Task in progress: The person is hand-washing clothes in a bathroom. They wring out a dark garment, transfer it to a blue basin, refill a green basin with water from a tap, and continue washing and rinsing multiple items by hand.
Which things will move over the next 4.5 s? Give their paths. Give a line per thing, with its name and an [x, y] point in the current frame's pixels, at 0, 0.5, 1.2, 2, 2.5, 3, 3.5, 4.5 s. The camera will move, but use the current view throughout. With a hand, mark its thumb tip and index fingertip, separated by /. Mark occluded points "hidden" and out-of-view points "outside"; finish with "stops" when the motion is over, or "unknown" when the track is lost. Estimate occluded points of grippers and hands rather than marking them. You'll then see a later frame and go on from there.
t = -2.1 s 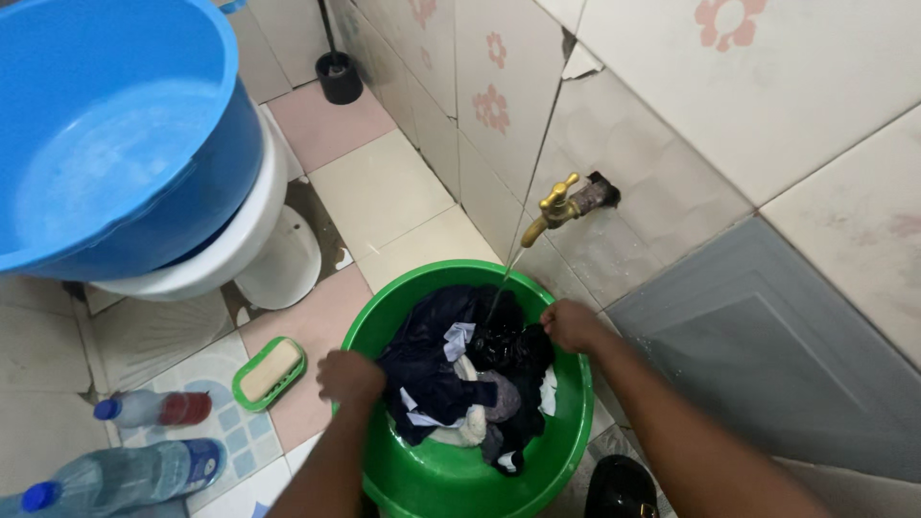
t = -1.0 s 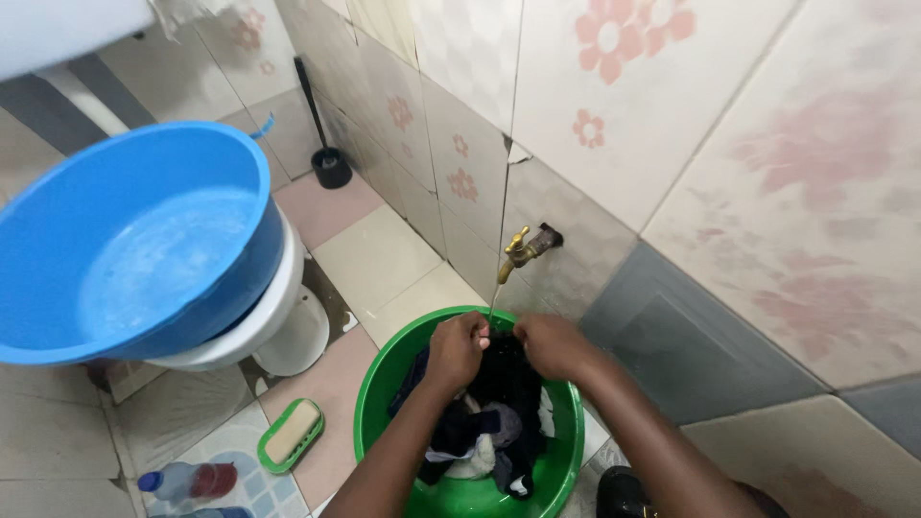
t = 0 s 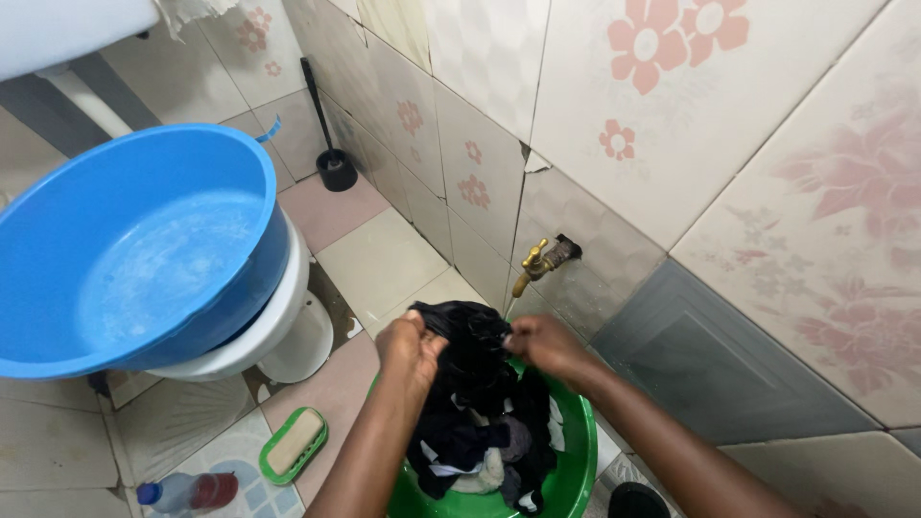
black garment: [468, 350] [498, 357] [494, 349] [497, 351] [486, 350] [514, 349] [518, 359] [507, 341]
left hand: [416, 314]/[419, 311] [477, 318]/[475, 301] [481, 294]/[473, 294] [444, 299]/[452, 308] [465, 286]/[477, 311] [488, 302]/[496, 320] [494, 294]/[497, 311] [486, 268]/[486, 286]
right hand: [509, 342]/[511, 352] [507, 316]/[499, 320] [513, 340]/[511, 341] [515, 308]/[504, 309] [491, 310]/[480, 323] [503, 308]/[497, 321] [507, 302]/[500, 316] [501, 293]/[492, 301]

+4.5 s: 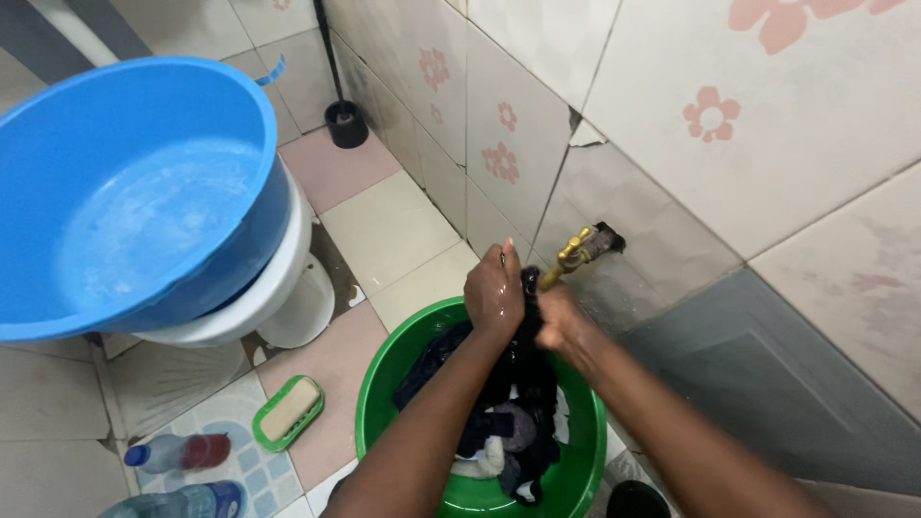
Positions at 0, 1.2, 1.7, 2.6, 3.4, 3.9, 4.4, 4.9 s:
black garment: [528, 328] [487, 317] [535, 343] [542, 294] [517, 317] [523, 339] [495, 330] [504, 331]
left hand: [514, 246]/[512, 266] [471, 239]/[485, 259] [553, 284]/[543, 280] [540, 270]/[539, 265] [518, 345]/[496, 308] [521, 328]/[516, 317] [516, 279]/[505, 272] [495, 285]/[462, 273]
right hand: [524, 273]/[514, 281] [515, 300]/[525, 296] [558, 289]/[536, 293] [551, 261]/[535, 275] [517, 276]/[512, 283] [547, 331]/[530, 312] [526, 346]/[530, 332] [550, 295]/[534, 300]

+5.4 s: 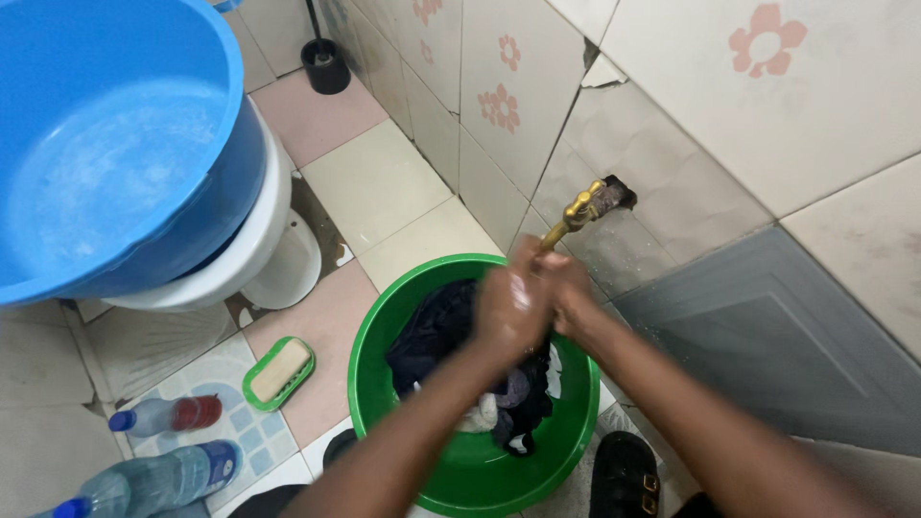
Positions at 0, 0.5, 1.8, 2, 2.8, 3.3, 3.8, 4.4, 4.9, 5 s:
black garment: [540, 324] [545, 320] [489, 278] [501, 287] [517, 314] [505, 290] [536, 316] [521, 265] [498, 304] [503, 310]
left hand: [545, 277]/[537, 262] [540, 250]/[538, 259] [462, 218]/[460, 217] [476, 235]/[459, 224] [549, 179]/[540, 201] [514, 258]/[508, 276] [525, 247]/[531, 263] [522, 264]/[510, 285] [516, 262]/[500, 261] [509, 254]/[500, 264]
right hand: [538, 263]/[531, 266] [521, 258]/[512, 269] [534, 259]/[544, 272] [535, 263]/[531, 262] [523, 292]/[526, 284] [520, 274]/[506, 281] [522, 248]/[491, 277] [534, 254]/[516, 267] [503, 286]/[507, 344] [521, 276]/[498, 342]

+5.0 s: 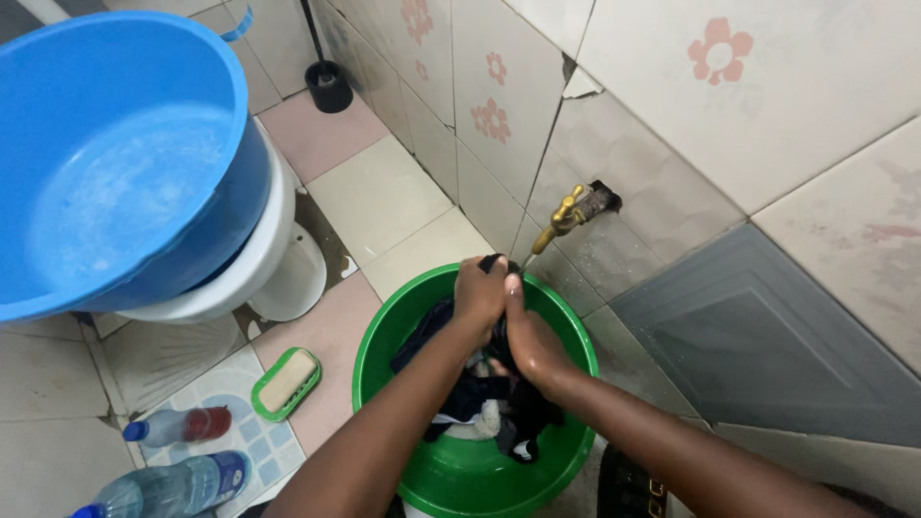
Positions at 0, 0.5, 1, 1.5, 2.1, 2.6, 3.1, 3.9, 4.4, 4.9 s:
black garment: [499, 317] [525, 290] [522, 316] [508, 300] [483, 303] [512, 292] [514, 301] [510, 274] [490, 337] [526, 290]
left hand: [504, 263]/[497, 273] [555, 301]/[544, 317] [511, 259]/[505, 275] [499, 306]/[479, 288] [459, 272]/[440, 258] [505, 256]/[517, 275] [509, 247]/[507, 258] [535, 286]/[525, 316] [520, 254]/[511, 261] [538, 274]/[531, 281]
right hand: [515, 283]/[495, 348] [514, 263]/[504, 270] [516, 265]/[498, 273] [541, 252]/[527, 251] [537, 268]/[539, 269] [539, 282]/[523, 276] [521, 264]/[490, 300] [513, 259]/[521, 291] [508, 266]/[499, 285] [513, 250]/[499, 253]

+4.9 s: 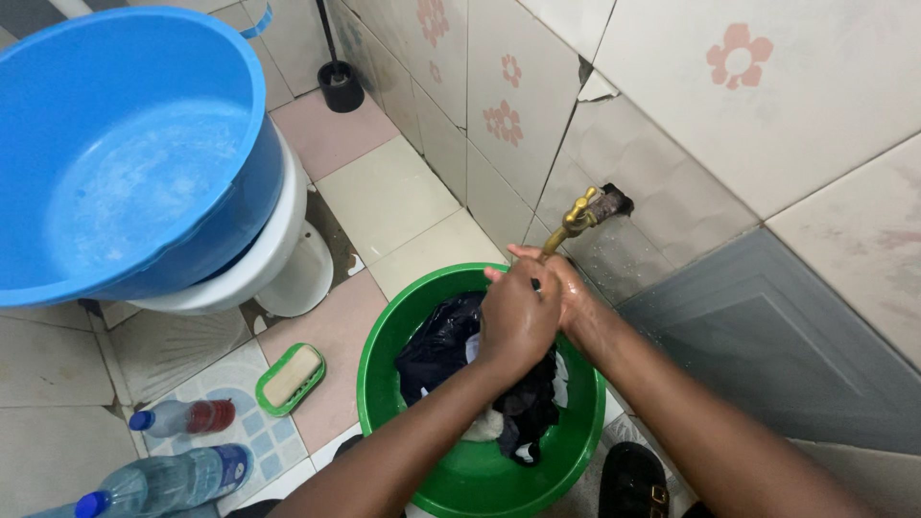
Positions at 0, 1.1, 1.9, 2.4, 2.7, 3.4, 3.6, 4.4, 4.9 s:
black garment: [537, 291] [525, 317] [527, 290] [528, 307] [539, 310] [539, 305] [539, 316] [530, 296] [527, 321]
left hand: [550, 275]/[542, 282] [512, 219]/[503, 237] [529, 298]/[492, 246] [533, 263]/[525, 250] [552, 270]/[516, 246] [588, 272]/[585, 257] [584, 251]/[573, 255] [549, 228]/[530, 229] [592, 193]/[572, 211]
right hand: [524, 251]/[510, 253] [551, 273]/[514, 294] [557, 293]/[552, 281] [529, 299]/[515, 295] [516, 329]/[509, 310] [511, 326]/[512, 308] [515, 297]/[528, 278] [506, 284]/[518, 273] [499, 281]/[508, 254]

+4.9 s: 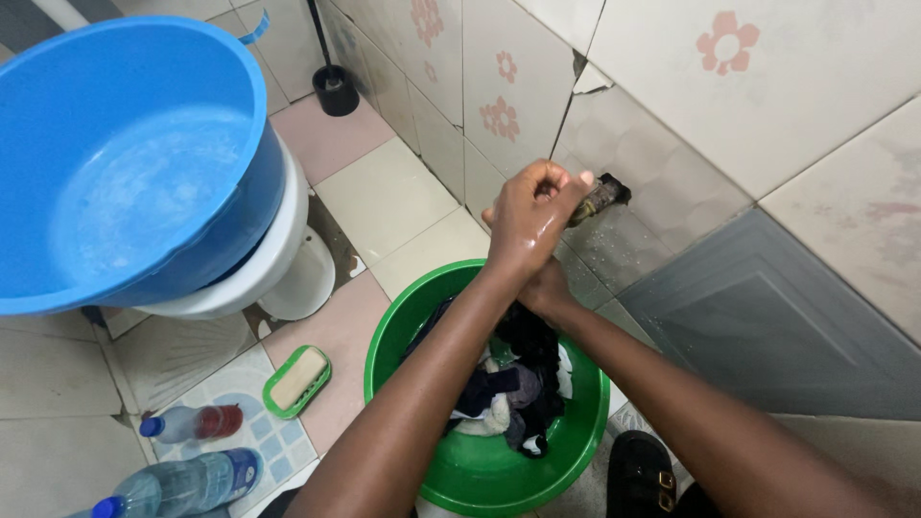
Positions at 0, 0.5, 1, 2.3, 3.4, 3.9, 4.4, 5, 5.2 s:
black garment: [525, 309] [520, 269] [536, 288] [516, 265] [514, 285] [491, 291] [494, 302] [493, 293] [493, 290]
left hand: [584, 178]/[566, 198] [513, 179]/[502, 192] [533, 231]/[541, 220] [465, 197]/[488, 211] [525, 265]/[519, 262] [463, 229]/[486, 230] [502, 253]/[494, 255] [501, 232]/[493, 220] [506, 235]/[494, 221]
right hand: [496, 271]/[504, 245] [498, 297]/[510, 262] [517, 302]/[506, 288] [497, 255]/[502, 235] [526, 264]/[514, 275] [519, 264]/[490, 276] [551, 250]/[493, 290] [526, 277]/[471, 285] [484, 329]/[470, 316]

